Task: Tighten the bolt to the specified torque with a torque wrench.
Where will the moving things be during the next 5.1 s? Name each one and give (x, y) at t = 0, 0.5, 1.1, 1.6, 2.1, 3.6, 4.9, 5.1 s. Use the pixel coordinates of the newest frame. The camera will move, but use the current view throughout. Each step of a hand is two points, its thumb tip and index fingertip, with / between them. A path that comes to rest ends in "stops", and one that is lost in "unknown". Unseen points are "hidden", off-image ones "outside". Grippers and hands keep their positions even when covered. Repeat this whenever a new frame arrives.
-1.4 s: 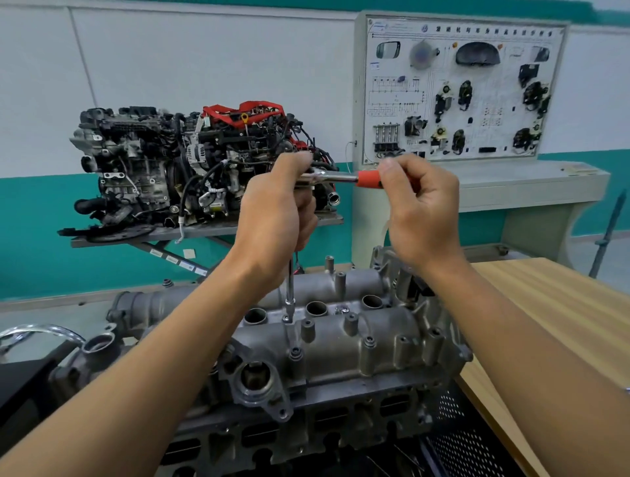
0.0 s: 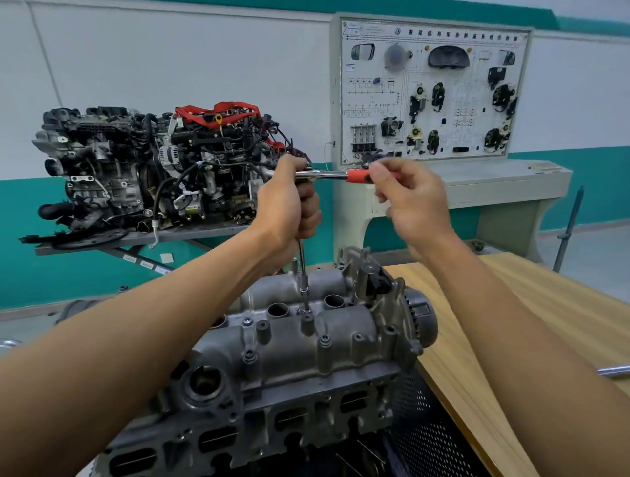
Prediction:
red-handled ratchet wrench with extension bar: (329, 175) (321, 180) (306, 174) (319, 176) (330, 176) (325, 176) (388, 108) (540, 134)
left hand: (305, 164)/(294, 193) (326, 158)/(317, 190) (314, 161)/(297, 182) (297, 168)/(290, 194) (307, 168)/(295, 199) (300, 167)/(290, 200) (354, 79)/(348, 138) (501, 122)/(505, 161)
right hand: (373, 161)/(367, 166) (310, 175)/(328, 187) (290, 160)/(311, 193) (371, 154)/(387, 175) (379, 152)/(370, 179) (378, 152)/(387, 176) (452, 104)/(450, 118) (618, 133)/(601, 157)

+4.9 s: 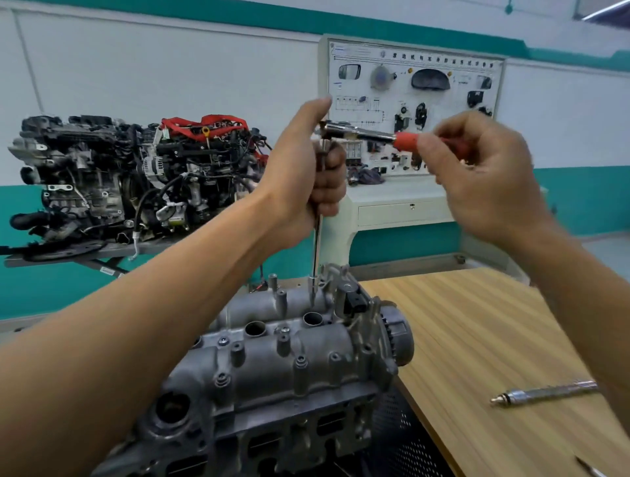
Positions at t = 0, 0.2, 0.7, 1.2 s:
red-handled ratchet wrench with extension bar: (362, 134) (502, 164) outside outside
left hand: (330, 106)/(324, 162) (466, 151)/(472, 187) (612, 444)/(594, 476) outside
right hand: (422, 132)/(421, 145) (570, 166)/(558, 186) outside outside

